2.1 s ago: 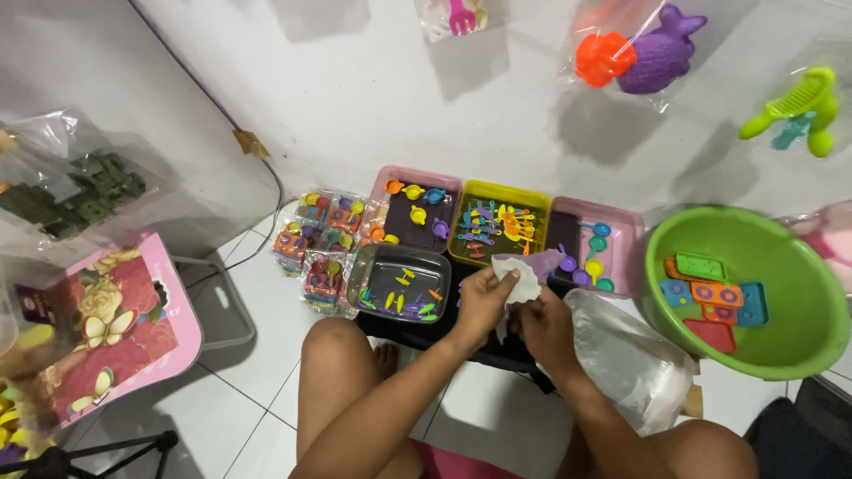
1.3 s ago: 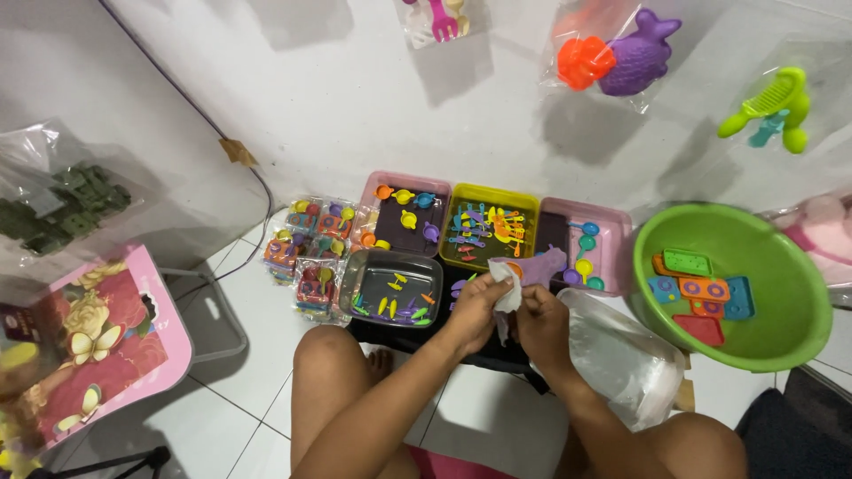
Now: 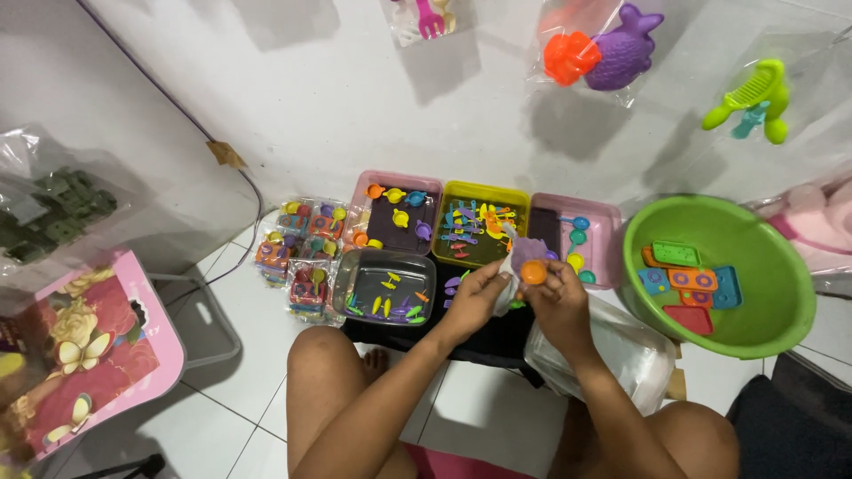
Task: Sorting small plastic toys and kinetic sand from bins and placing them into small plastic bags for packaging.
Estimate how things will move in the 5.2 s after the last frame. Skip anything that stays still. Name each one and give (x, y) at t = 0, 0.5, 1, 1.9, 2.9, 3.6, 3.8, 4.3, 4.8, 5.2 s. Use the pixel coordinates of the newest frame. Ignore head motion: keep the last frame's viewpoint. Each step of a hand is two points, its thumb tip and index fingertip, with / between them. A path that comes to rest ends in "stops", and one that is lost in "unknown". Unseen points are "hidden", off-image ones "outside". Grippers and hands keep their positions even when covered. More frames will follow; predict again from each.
white wiping tissue: (506, 286) (496, 301) (496, 309) (502, 310) (417, 254) (395, 243) (395, 247) (397, 269) (400, 293) (400, 293)
orange toy frying pan: (534, 271) hidden hidden hidden (494, 296) (500, 302) (500, 302) (500, 302) (494, 301) (489, 300)
small clear plastic bag: hidden hidden hidden hidden hidden hidden hidden (583, 328) (525, 291) (450, 269)
left hand: (508, 277)/(520, 262) (499, 289)/(510, 273) (494, 288)/(510, 272) (498, 287)/(509, 278) (405, 252)/(416, 233) (398, 256)/(395, 253) (396, 260)/(392, 254) (435, 268)/(422, 250) (525, 305)/(523, 260) (423, 237)/(429, 223)
right hand: (522, 285)/(534, 269) (515, 296)/(521, 292) (518, 290)/(515, 282) (528, 284)/(528, 275) (512, 298)/(508, 291) (567, 286)/(567, 280) (586, 301)/(582, 302) (586, 322)/(586, 327) (527, 300)/(533, 301) (489, 312)/(490, 313)

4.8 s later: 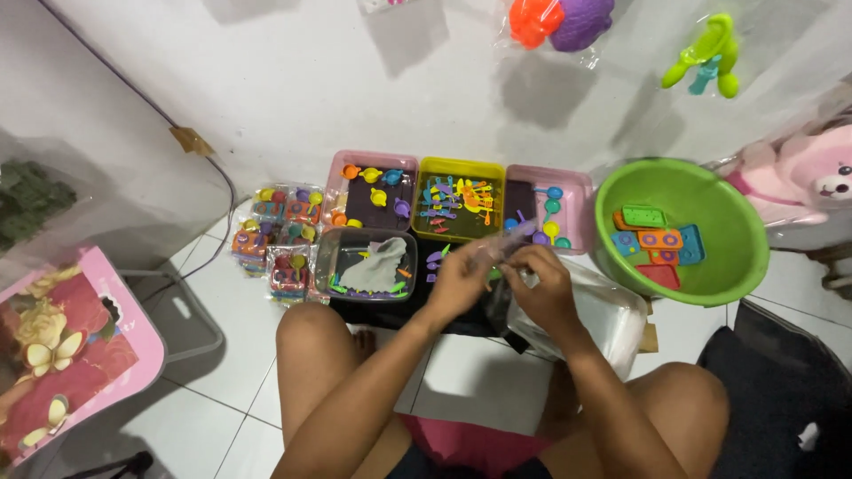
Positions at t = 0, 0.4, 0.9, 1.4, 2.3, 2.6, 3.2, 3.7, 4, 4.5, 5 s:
orange toy frying pan: (474, 273) (469, 273) (481, 292) (493, 313) stops
blue toy stove with yellow burners: (465, 279) (465, 279) (458, 284) (466, 272) (559, 218) (550, 230) (521, 243) (513, 232) (516, 235) stops
small clear plastic bag: (503, 259) (429, 242) (413, 218) (413, 215) (484, 247) (500, 274) (484, 291) (481, 291) (484, 283) (480, 292) (483, 285)
left hand: (504, 272)/(500, 229) (400, 211)/(406, 196) (410, 210)/(416, 206) (403, 208)/(411, 204) (480, 254)/(484, 255) (496, 271)/(497, 274) (502, 275)/(499, 279) (502, 275)/(501, 275) (496, 268)/(497, 269) (493, 265)/(495, 262) (493, 260)/(498, 260)
right hand: (506, 268)/(511, 269) (470, 284)/(471, 285) (468, 291)/(455, 264) (468, 283)/(473, 268) (583, 222)/(596, 208) (570, 231)/(581, 203) (537, 244)/(540, 213) (530, 244)/(546, 236) (536, 242)/(550, 238) (537, 249)/(541, 233) (541, 245)/(539, 232)

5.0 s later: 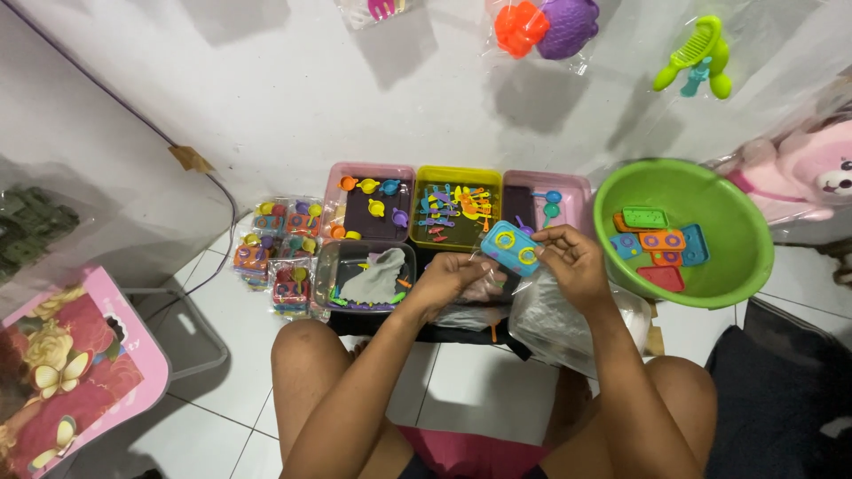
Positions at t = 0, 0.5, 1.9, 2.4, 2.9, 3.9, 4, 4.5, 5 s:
orange toy frying pan: (493, 322) (493, 322) (493, 322) (493, 322) (493, 322) hidden hidden (468, 278) (468, 281)
blue toy stove with yellow burners: (513, 247) (505, 253) (492, 251) (507, 259) (489, 285) (418, 259) stops
small clear plastic bag: (479, 293) (485, 288) (493, 258) (507, 254) (491, 262) (437, 228) (437, 229) (440, 226) (430, 223)
left hand: (487, 268)/(494, 267) (491, 268)/(493, 265) (494, 257)/(493, 232) (493, 297)/(494, 279) (493, 311)/(493, 263) (416, 225)/(417, 218) (415, 224)/(421, 220) (418, 222)/(423, 216) (411, 218)/(418, 213)
right hand: (536, 251)/(534, 237) (510, 272)/(518, 237) (506, 252)/(510, 246) (530, 240)/(526, 240) (515, 236)/(510, 237) (483, 334)/(489, 341) (489, 338)/(485, 335) (481, 288)/(481, 284) (455, 286)/(452, 279)

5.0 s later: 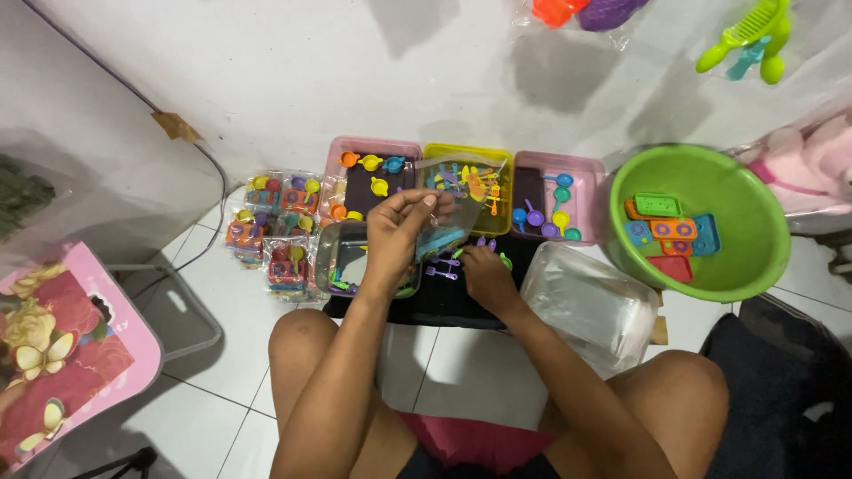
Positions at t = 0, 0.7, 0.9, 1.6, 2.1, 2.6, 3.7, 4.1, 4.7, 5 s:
blue toy stove with yellow burners: (441, 239) (439, 239) (444, 240) (498, 247) (496, 266) (475, 257) (492, 284) (495, 272) (509, 261) (517, 266)
small clear plastic bag: (453, 202) (450, 199) (457, 197) (499, 210) (505, 228) (501, 219) (513, 250) (514, 235) (526, 227) (540, 220)
pair of tiny green toy utensils: (459, 251) (475, 252) (509, 241) (537, 239) (569, 235) (603, 213) (598, 251) (560, 254) (567, 245) (568, 247)
left hand: (433, 197)/(440, 191) (430, 194)/(436, 188) (437, 198)/(442, 191) (521, 244)/(494, 193) (489, 214)/(496, 206) (485, 211)/(484, 200) (516, 252)/(518, 241) (508, 237)/(512, 228) (512, 280)/(516, 240) (512, 273)/(523, 258)
right hand: (465, 266)/(462, 259) (476, 256)/(476, 249) (509, 249)/(513, 223) (511, 239)/(510, 243) (528, 245)/(526, 230) (568, 214)/(564, 199) (553, 236)/(545, 232) (551, 224)/(555, 181) (551, 218)/(547, 209) (562, 214)/(555, 198)

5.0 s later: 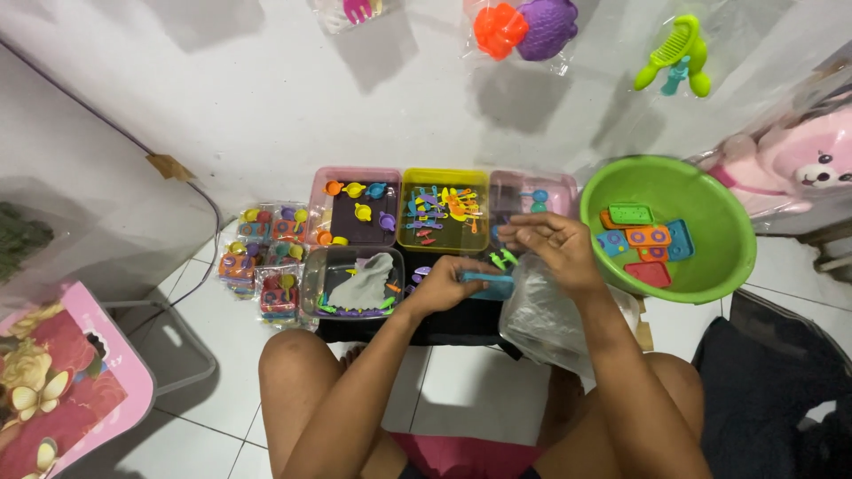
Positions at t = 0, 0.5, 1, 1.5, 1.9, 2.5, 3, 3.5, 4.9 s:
blue toy stove with yellow burners: (487, 282) (486, 277) (488, 277) (487, 274) (485, 270) (485, 270) (479, 265) (477, 262) (485, 269)
small clear plastic bag: (506, 237) (505, 227) (501, 221) (493, 216) (488, 217) (488, 218) (486, 208) (495, 202) (487, 226)
pair of tiny green toy utensils: (503, 258) (495, 256) (495, 253) (494, 259) (489, 254) (491, 259) (487, 259) stops
left hand: (486, 290)/(495, 275) (482, 283)/(489, 268) (479, 281)/(486, 262) (476, 274)/(484, 259) stops
right hand: (522, 230)/(516, 215) (504, 251)/(503, 236) (507, 249)/(506, 238) (503, 253)/(504, 237) (500, 253)/(501, 243) (497, 243)/(500, 236) (495, 255)/(497, 240) (493, 247)/(491, 236) (504, 238)/(502, 222)

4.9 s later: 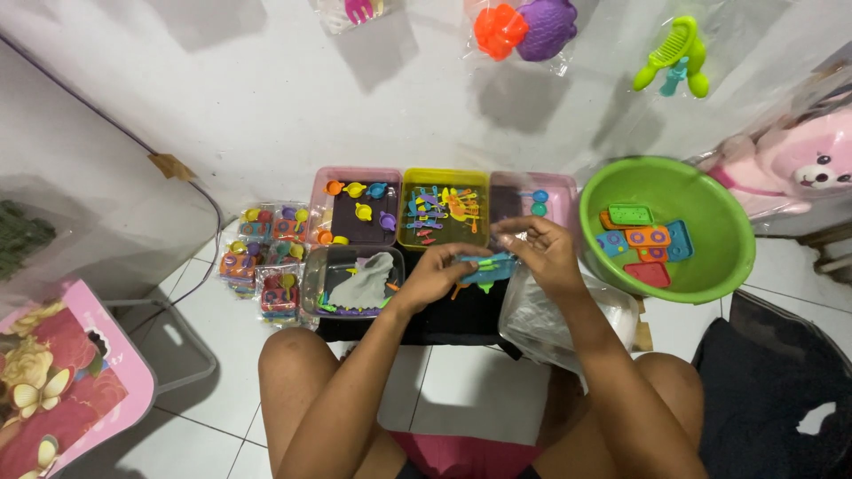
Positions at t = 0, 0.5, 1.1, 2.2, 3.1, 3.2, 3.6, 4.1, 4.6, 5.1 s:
blue toy stove with yellow burners: (485, 269) (473, 255) (456, 277) (421, 272) (466, 306) (470, 297) (468, 306) (471, 297) stops
small clear plastic bag: (487, 226) (496, 216) (448, 235) (416, 235) (477, 263) (479, 259) (490, 256) (491, 251) (486, 260) (489, 254)
pair of tiny purple toy utensils: hidden hidden hidden hidden (503, 235) (502, 234) (519, 228) (522, 222) (490, 237) (485, 243)
left hand: (472, 270)/(484, 253) (469, 261)/(484, 244) (434, 222)/(453, 211) (403, 221)/(415, 197) (471, 258)/(490, 245) (472, 256)/(490, 248) (477, 258)/(487, 258) (477, 259)/(486, 257) (482, 262)/(491, 255) (474, 255)/(484, 248)
right hand: (504, 238)/(502, 222) (489, 254)/(490, 238) (468, 272)/(468, 261) (463, 269)/(463, 266) (543, 210)/(518, 220) (512, 230)/(512, 218) (535, 220)/(538, 204) (541, 218)/(550, 204) (495, 235)/(502, 222) (499, 234)/(523, 198)

